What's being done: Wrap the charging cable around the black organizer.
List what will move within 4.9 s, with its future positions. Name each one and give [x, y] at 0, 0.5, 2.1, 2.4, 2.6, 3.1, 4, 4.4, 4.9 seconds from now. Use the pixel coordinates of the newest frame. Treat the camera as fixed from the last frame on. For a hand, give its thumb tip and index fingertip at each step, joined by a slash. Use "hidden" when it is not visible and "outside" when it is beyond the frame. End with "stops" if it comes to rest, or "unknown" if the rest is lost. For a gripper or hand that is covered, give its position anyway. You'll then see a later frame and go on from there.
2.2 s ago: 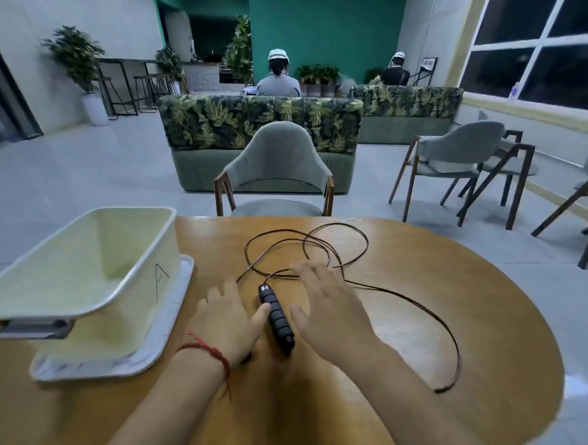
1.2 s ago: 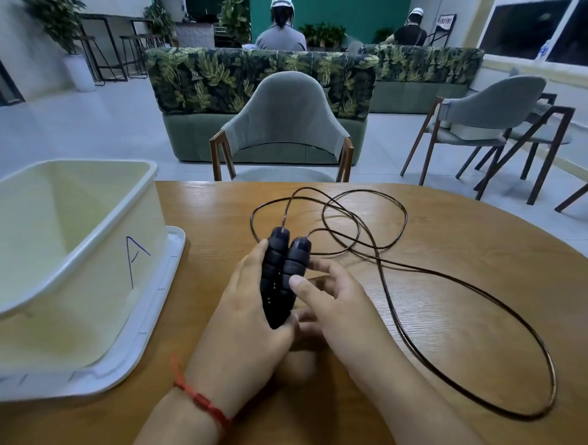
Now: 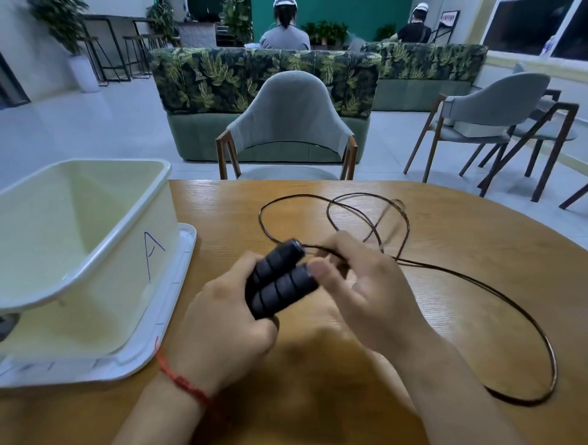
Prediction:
black jump rope with foam handles: [276, 284] [238, 262] [335, 316] [297, 280] [270, 261] [292, 304] [281, 270] [246, 254] [337, 333]
left hand: [266, 325]/[271, 283] [252, 295]/[274, 249] [293, 312]/[327, 278] [257, 288]/[293, 274] [235, 276]/[272, 256] [276, 273]/[271, 301] [253, 275]/[286, 271] [213, 262]/[240, 265] [313, 313]/[314, 325]
right hand: [316, 258]/[319, 270] [285, 287]/[297, 315] [313, 305]/[318, 297] [292, 296]/[280, 299] [275, 299]/[275, 299] [297, 297]/[319, 298] [297, 274]/[299, 294] [281, 288]/[297, 303] [306, 312]/[323, 309]

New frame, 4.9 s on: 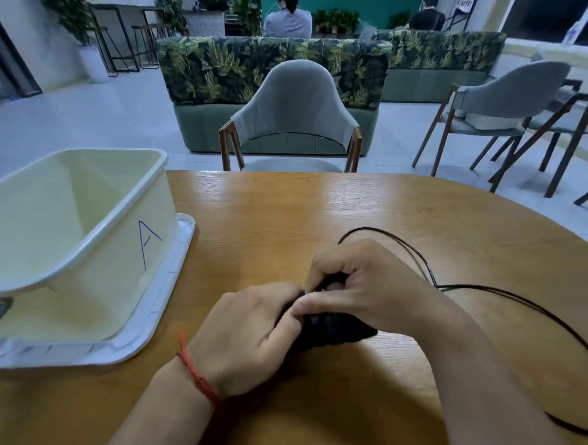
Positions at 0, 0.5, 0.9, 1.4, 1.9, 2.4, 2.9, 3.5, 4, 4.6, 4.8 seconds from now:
black jump rope with foam handles: [326, 326] [342, 344] [229, 242] [276, 274] [323, 337] [283, 270] [269, 264] [343, 352] [235, 252] [255, 252] [289, 288]
left hand: [303, 305]/[305, 316] [316, 321]/[322, 289] [207, 240]/[238, 262] [267, 265]/[263, 252] [345, 376]/[316, 303] [281, 284]/[291, 260] [286, 274]/[271, 251] [355, 389]/[351, 311] [223, 236]/[255, 236] [276, 267]/[247, 221] [316, 303]/[295, 247]
right hand: [296, 303]/[313, 301] [294, 306]/[325, 285] [279, 276]/[284, 289] [292, 290]/[311, 300] [299, 304]/[330, 299] [287, 266]/[293, 290] [296, 274]/[314, 288] [315, 306]/[350, 300] [308, 264]/[296, 266] [331, 276]/[343, 293] [312, 291]/[323, 308]

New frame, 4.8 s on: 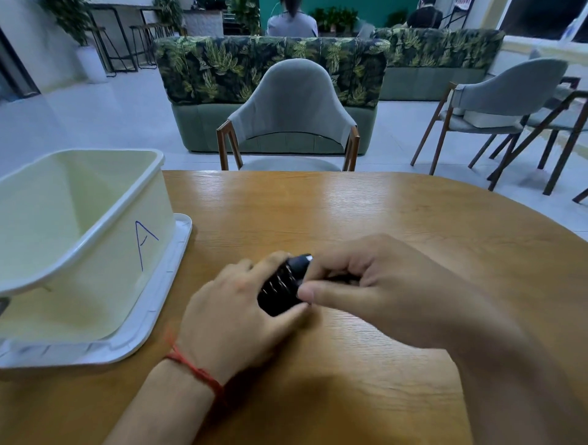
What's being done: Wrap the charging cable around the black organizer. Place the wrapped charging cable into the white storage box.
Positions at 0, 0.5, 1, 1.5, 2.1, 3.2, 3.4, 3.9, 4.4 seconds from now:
black jump rope with foam handles: [283, 286] [299, 283] [275, 239] [187, 225] outside [101, 261] [103, 260] [230, 219] [230, 219]
white storage box marked A: [74, 245] [74, 245] [74, 245] [74, 245] [74, 245] [30, 252] [25, 252] [55, 247] [196, 199]
left hand: [311, 301]/[291, 245] [319, 314]/[293, 242] [261, 244]/[260, 210] [193, 218]/[154, 212] outside outside outside outside outside
right hand: [307, 289]/[317, 306] [306, 258]/[316, 272] [291, 251]/[265, 231] [170, 285]/[207, 192] outside [99, 277]/[107, 247] [104, 270]/[96, 228] [118, 204]/[156, 208] [244, 224]/[250, 211]

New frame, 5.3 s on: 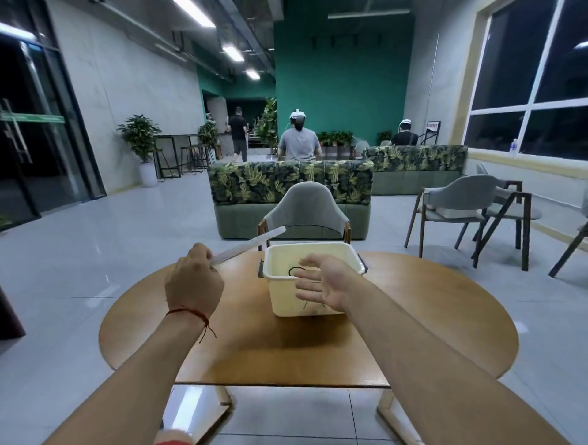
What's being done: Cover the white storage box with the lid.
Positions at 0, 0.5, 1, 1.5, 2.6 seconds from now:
white lid with gray handle: [243, 247] [311, 230] [314, 236] [311, 257] [312, 255]
left hand: [203, 273]/[206, 263] [241, 218]/[230, 201] [263, 243]/[272, 248] [267, 261]/[268, 260] [283, 263]/[278, 268]
right hand: [304, 262]/[301, 267] [367, 229]/[366, 223] [367, 245]/[355, 239] [360, 260]/[359, 265] [343, 270]/[354, 277]

